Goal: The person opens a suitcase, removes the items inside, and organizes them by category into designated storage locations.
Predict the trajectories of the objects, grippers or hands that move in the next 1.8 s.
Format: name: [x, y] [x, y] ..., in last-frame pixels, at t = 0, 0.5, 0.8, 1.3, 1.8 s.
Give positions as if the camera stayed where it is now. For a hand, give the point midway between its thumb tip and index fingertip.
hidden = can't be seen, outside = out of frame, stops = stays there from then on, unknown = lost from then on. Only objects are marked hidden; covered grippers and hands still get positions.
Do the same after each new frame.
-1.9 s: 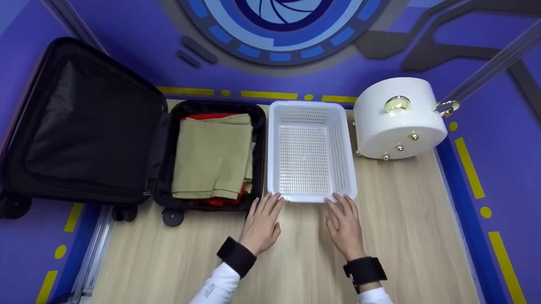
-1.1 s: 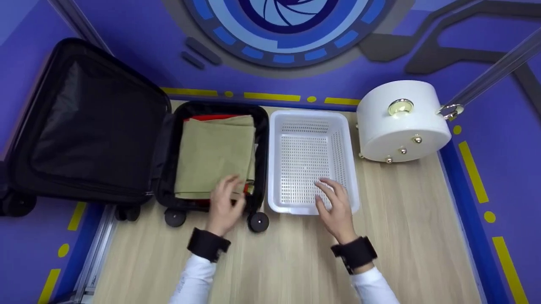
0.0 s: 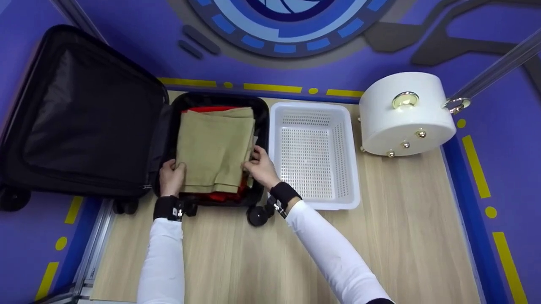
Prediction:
folded khaki garment: [216, 151] [215, 149] [216, 150] [225, 149] [277, 149]
left hand: [181, 165] [189, 161] [189, 157] [205, 154] [252, 143]
right hand: [252, 157] [240, 160] [245, 160] [251, 152] [310, 149]

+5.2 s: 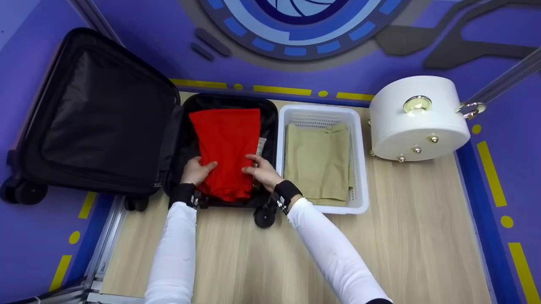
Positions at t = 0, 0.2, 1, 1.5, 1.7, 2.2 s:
folded red garment: [226, 154] [226, 153] [226, 152] [227, 154] [226, 157] [266, 141]
left hand: [211, 163] [213, 162] [213, 158] [211, 156] [212, 155] [247, 150]
right hand: [247, 166] [248, 165] [246, 164] [245, 163] [250, 164] [298, 151]

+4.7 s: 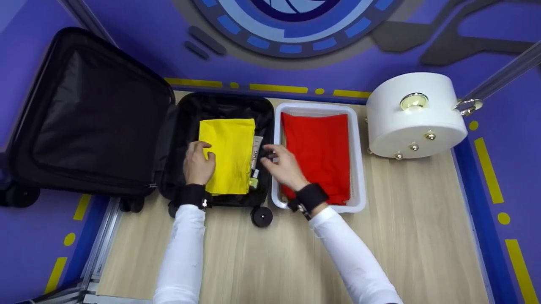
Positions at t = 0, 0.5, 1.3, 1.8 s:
left hand: [215, 152] [202, 160] [212, 166] [216, 152]
right hand: [267, 156] [245, 162] stops

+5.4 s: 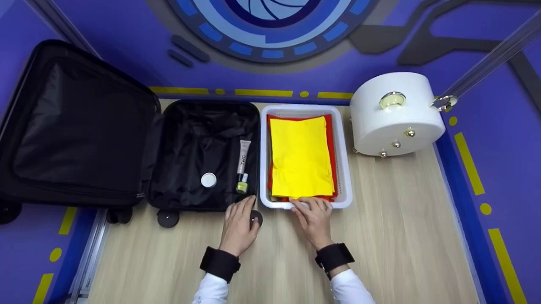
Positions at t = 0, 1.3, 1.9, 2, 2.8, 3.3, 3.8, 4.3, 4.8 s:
white plastic basket: [305, 156] [304, 134] stops
white round cosmetics organizer: [396, 114] [396, 114] [395, 115] [395, 114] [403, 132] [410, 180] [407, 192] stops
white top drawer with gold knob: [409, 133] [409, 133] [409, 133] [409, 133] [409, 133] [409, 133] [409, 133] [409, 133] [391, 212]
left hand: [259, 210] [259, 211] [259, 212] [260, 211] [259, 211] [259, 211] [269, 205] [348, 202] [388, 216]
right hand: [293, 207] [321, 164] [432, 100] [439, 99] [444, 132] [446, 186] [428, 191] [418, 177] [416, 184]

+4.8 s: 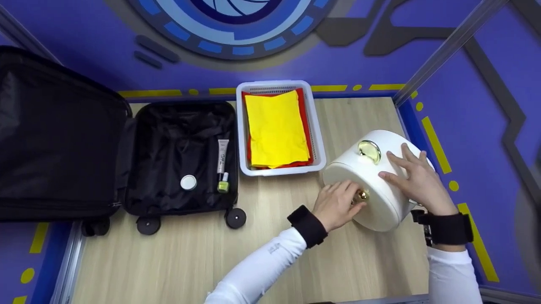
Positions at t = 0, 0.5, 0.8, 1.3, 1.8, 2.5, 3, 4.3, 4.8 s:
white top drawer with gold knob: [362, 194] [362, 196] [358, 204] [354, 210] stops
small round white jar: [188, 182] [188, 182] [188, 182] [188, 182] [188, 182] hidden hidden [306, 178] [359, 199]
left hand: [364, 200] [364, 203] [353, 214] [341, 227] [327, 217] [208, 165] [200, 179] [316, 179] [365, 205]

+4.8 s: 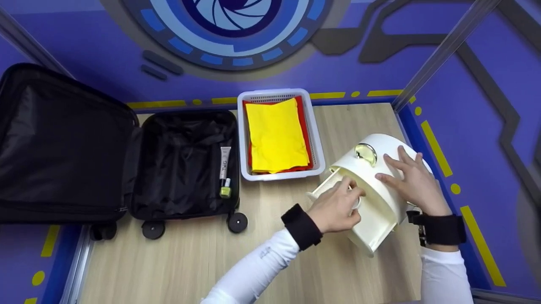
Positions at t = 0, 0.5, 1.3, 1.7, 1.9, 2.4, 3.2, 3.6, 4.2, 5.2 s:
white top drawer with gold knob: [355, 211] [355, 211] [355, 211] [355, 211] [355, 211] [353, 210] [359, 202] [362, 196] stops
small round white jar: [356, 201] hidden hidden [342, 207] [342, 207] [342, 207] hidden hidden hidden hidden
left hand: [361, 206] [359, 215] [363, 205] [330, 211] [324, 227] [337, 232] [354, 212] [360, 205] [348, 203] [349, 212]

